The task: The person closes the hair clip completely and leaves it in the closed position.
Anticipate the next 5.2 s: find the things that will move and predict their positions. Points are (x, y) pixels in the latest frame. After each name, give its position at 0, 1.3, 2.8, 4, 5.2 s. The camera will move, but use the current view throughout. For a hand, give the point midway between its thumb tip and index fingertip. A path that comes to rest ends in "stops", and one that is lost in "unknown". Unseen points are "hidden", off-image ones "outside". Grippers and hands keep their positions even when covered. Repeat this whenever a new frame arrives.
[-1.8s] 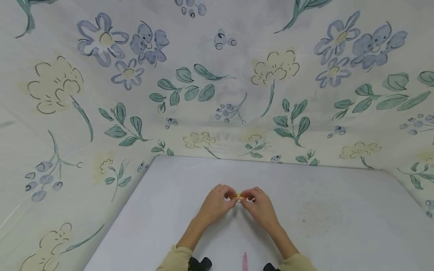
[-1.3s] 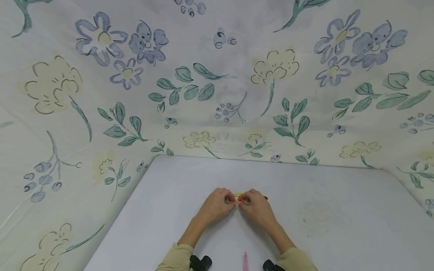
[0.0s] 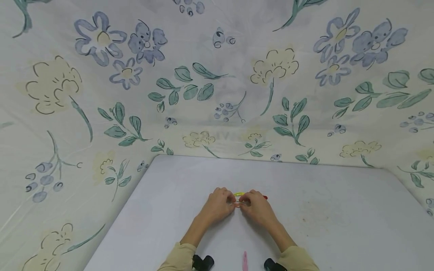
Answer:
pink snap hair clip: (245, 261) (245, 261) (248, 260) (252, 226) (252, 208)
left hand: (223, 203) (220, 210) (232, 252) (234, 227) (238, 206)
right hand: (229, 203) (238, 207) (246, 248) (244, 227) (244, 207)

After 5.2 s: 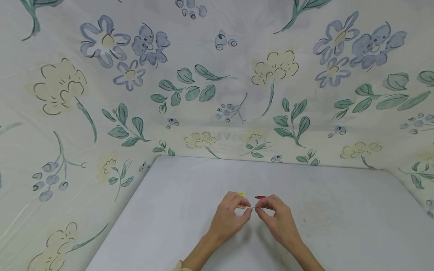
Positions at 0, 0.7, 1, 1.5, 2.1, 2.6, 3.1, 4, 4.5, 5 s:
pink snap hair clip: (253, 209) (254, 197) (254, 193) (254, 193) (254, 193) (253, 193) (253, 194) (257, 193) (263, 202) (262, 208)
left hand: (239, 206) (240, 196) (240, 192) (239, 193) (241, 193) (240, 192) (241, 192) (245, 191) (249, 201) (248, 206)
right hand: (245, 207) (246, 196) (246, 192) (244, 192) (245, 192) (245, 191) (244, 192) (248, 192) (252, 201) (253, 208)

